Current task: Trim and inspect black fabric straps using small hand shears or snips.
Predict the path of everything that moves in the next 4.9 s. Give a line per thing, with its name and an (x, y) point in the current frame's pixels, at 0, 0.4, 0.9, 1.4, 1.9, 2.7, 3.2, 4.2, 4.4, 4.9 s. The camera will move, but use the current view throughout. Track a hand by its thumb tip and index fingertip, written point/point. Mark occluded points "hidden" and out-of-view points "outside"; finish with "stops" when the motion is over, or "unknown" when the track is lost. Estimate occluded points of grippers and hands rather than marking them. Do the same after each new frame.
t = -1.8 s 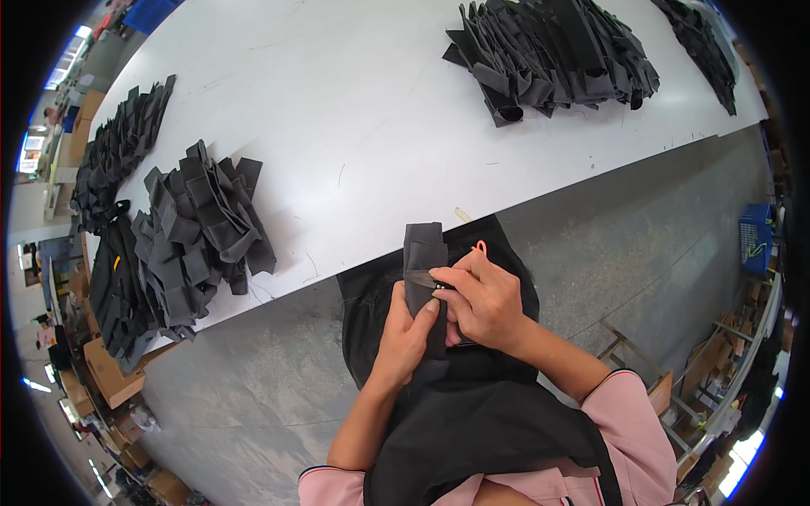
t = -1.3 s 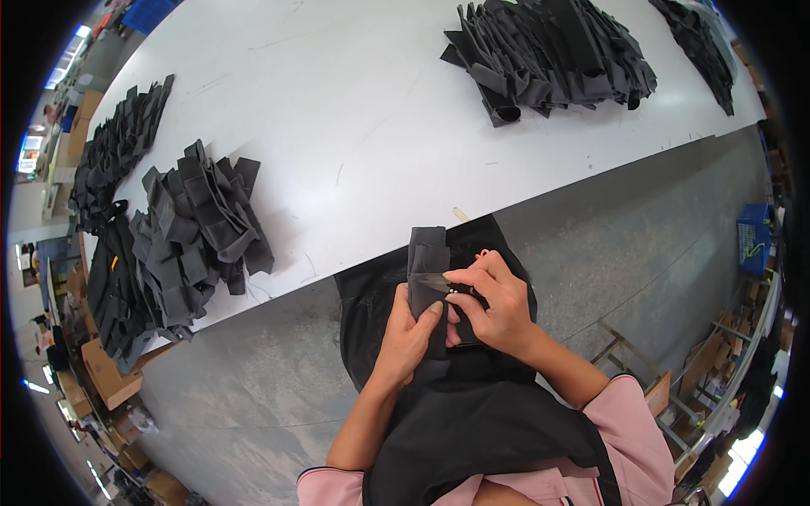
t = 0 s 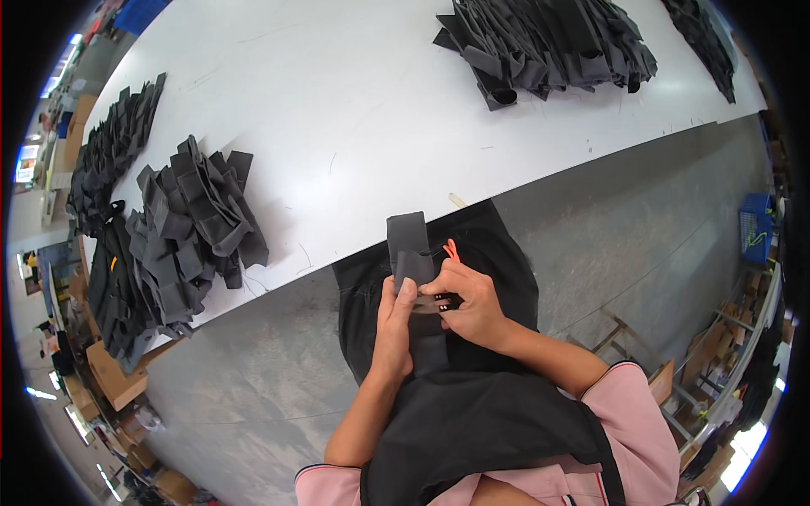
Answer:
black fabric strap: (419, 293) (407, 278) (405, 277) (407, 279) (424, 294) (428, 296) (426, 292) (424, 296) (426, 289) (399, 276)
small thread snips with orange loop: (443, 302) (457, 276) (449, 287) (447, 280) (445, 293) (446, 296) (446, 295) (443, 300) (446, 295) (454, 261)
left hand: (403, 278)/(408, 273) (404, 281)/(406, 263) (407, 282)/(406, 258) (405, 284)/(415, 274) (427, 302)/(433, 288) (435, 305)/(440, 294) (431, 302)/(436, 289) (430, 308)/(434, 297) (431, 303)/(435, 291) (404, 285)/(407, 275)
right hand: (436, 295)/(425, 286) (440, 286)/(443, 263) (450, 295)/(450, 276) (450, 286)/(449, 272) (454, 297)/(445, 281) (456, 298)/(444, 288) (456, 300)/(447, 285) (450, 304)/(444, 291) (448, 300)/(441, 285) (458, 269)/(457, 252)

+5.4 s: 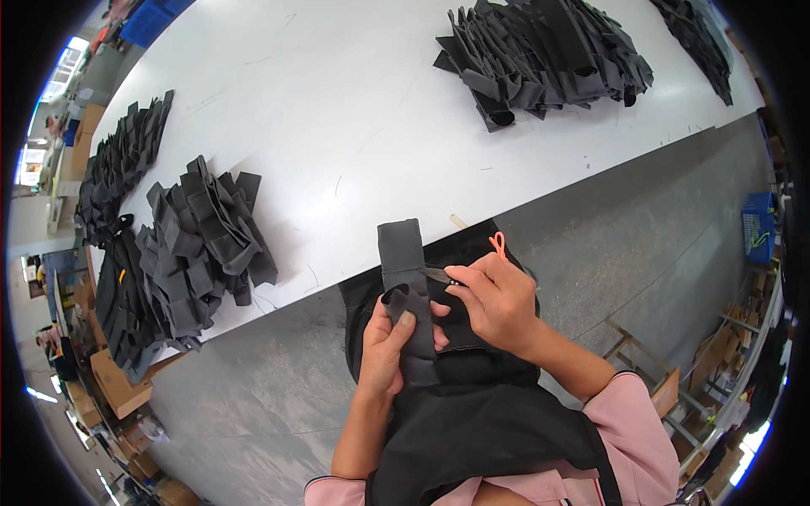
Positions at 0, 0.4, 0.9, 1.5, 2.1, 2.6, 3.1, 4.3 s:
black fabric strap: (409, 296) (412, 300) (415, 301) (424, 303) (425, 302) (428, 300) (366, 269) (367, 266)
small thread snips with orange loop: (456, 282) (452, 284) (438, 289) (439, 287) (439, 282) (448, 282) (452, 314) (436, 327)
left hand: (411, 308)/(417, 297) (415, 314)/(417, 296) (421, 315)/(411, 280) (430, 319)/(417, 280) (432, 316)/(416, 277) (431, 316)/(418, 278) (356, 262)/(363, 253) (353, 254)/(364, 246)
right hand: (457, 287)/(457, 270) (451, 288)/(452, 273) (444, 291)/(434, 277) (450, 289)/(434, 277) (452, 287)/(438, 275) (449, 282)/(446, 274) (453, 322)/(450, 305) (443, 333)/(437, 321)

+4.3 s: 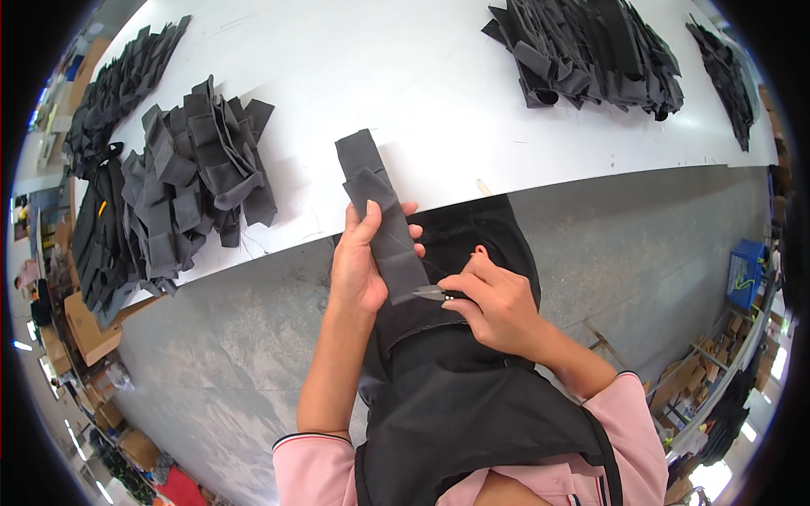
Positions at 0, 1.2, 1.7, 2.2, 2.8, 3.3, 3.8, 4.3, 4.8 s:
small thread snips with orange loop: (449, 295) (467, 284) (453, 293) (458, 310) (437, 334) (454, 274) (456, 278) (459, 279) (443, 286)
left hand: (370, 201)/(381, 195) (372, 205)/(409, 202) (369, 200)/(384, 187) (385, 202)/(397, 190) (376, 196)/(384, 191) (380, 200)/(385, 189) (382, 204)/(385, 191) (386, 204)/(389, 192) (386, 210)/(392, 198)
right hand: (454, 302)/(452, 288) (463, 295)/(458, 282) (455, 300)/(454, 282) (465, 313)/(457, 299) (448, 321)/(429, 310) (455, 282)/(453, 263) (458, 285)/(458, 266) (460, 286)/(459, 271) (443, 293)/(444, 279)

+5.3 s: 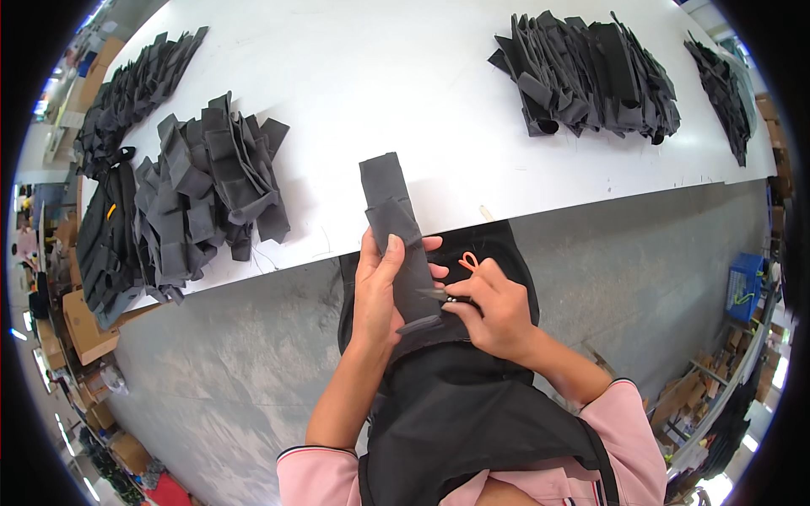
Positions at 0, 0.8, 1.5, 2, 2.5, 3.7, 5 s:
black fabric strap: (404, 244) (428, 285) (411, 308) (413, 307) (420, 308) (414, 274) (423, 285)
small thread snips with orange loop: (452, 297) (469, 228) (471, 286) (474, 285) (460, 289) (449, 340) (464, 274)
left hand: (393, 231)/(404, 224) (430, 305)/(428, 287) (416, 289)/(417, 272) (421, 296)/(423, 274) (429, 311)/(437, 282) (410, 218)/(417, 210) (426, 269)/(421, 274)
right hand: (449, 306)/(453, 290) (448, 229)/(452, 235) (465, 296)/(470, 271) (465, 293)/(470, 277) (459, 300)/(465, 281) (446, 330)/(429, 309) (454, 283)/(462, 261)

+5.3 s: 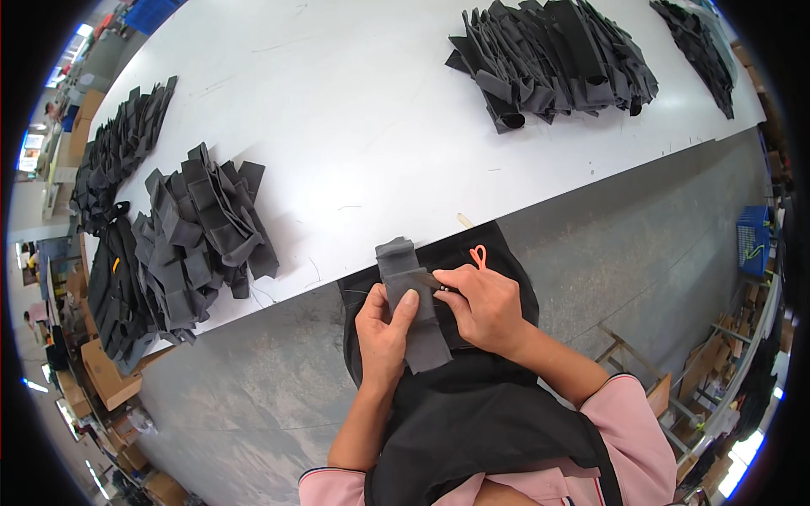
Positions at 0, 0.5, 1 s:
left hand: (412, 289)/(410, 294) (418, 294)/(411, 303) (425, 302)/(413, 311)

